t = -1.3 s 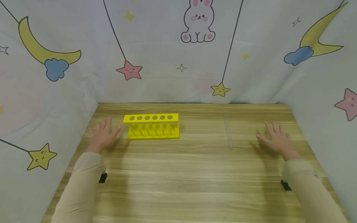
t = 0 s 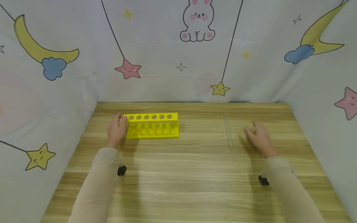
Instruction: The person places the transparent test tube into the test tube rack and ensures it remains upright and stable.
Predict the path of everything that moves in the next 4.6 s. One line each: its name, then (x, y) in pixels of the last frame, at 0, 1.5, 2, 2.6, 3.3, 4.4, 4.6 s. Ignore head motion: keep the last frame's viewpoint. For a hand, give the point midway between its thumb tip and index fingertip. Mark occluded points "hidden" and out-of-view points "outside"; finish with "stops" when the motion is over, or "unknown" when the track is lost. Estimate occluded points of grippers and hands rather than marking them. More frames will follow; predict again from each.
right hand: (244, 124) (229, 123) (226, 123) (225, 120) stops

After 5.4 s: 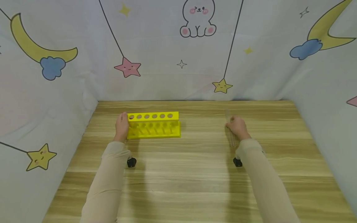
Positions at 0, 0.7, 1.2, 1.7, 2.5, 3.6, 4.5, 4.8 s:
transparent test tube: (230, 128) (232, 127) (232, 125) (233, 122) (235, 120) (235, 119) (233, 116) (233, 116)
right hand: (225, 121) (226, 120) (227, 117) (228, 115) (230, 113) (230, 111) (228, 109) (228, 109)

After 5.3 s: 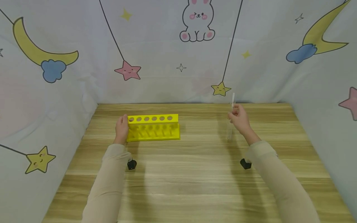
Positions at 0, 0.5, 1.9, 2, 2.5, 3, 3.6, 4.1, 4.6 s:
transparent test tube: (231, 116) (230, 115) (227, 114) (227, 113) (224, 111) (221, 108) (217, 104) (212, 103) (209, 101)
right hand: (226, 110) (224, 109) (220, 110) (219, 110) (217, 109) (214, 107) (209, 103) (204, 104) (201, 102)

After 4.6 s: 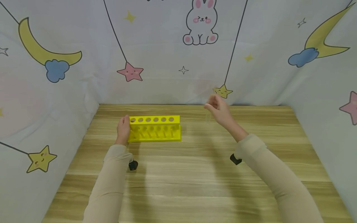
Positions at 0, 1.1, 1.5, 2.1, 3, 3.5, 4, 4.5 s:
transparent test tube: (211, 103) (201, 99) (198, 98) (194, 98) (187, 97) (182, 97) (176, 97) (172, 98)
right hand: (203, 104) (194, 100) (191, 99) (187, 98) (181, 97) (175, 96) (170, 97) (166, 97)

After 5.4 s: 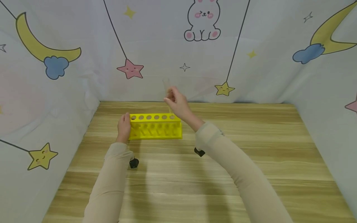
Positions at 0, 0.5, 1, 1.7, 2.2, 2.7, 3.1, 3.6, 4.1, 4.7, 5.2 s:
transparent test tube: (169, 98) (169, 100) (168, 102) (170, 104) (170, 105) (170, 107) (170, 108) (171, 110) (171, 111) (172, 113) (171, 114)
right hand: (163, 97) (162, 98) (163, 99) (163, 101) (163, 103) (164, 104) (164, 105) (164, 106) (165, 108) stops

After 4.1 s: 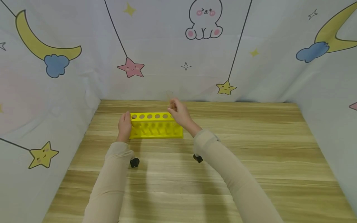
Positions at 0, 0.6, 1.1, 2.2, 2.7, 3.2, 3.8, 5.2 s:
right hand: (166, 107) (166, 108) (166, 109) (166, 112) (165, 112) (165, 111) (168, 111) (194, 114)

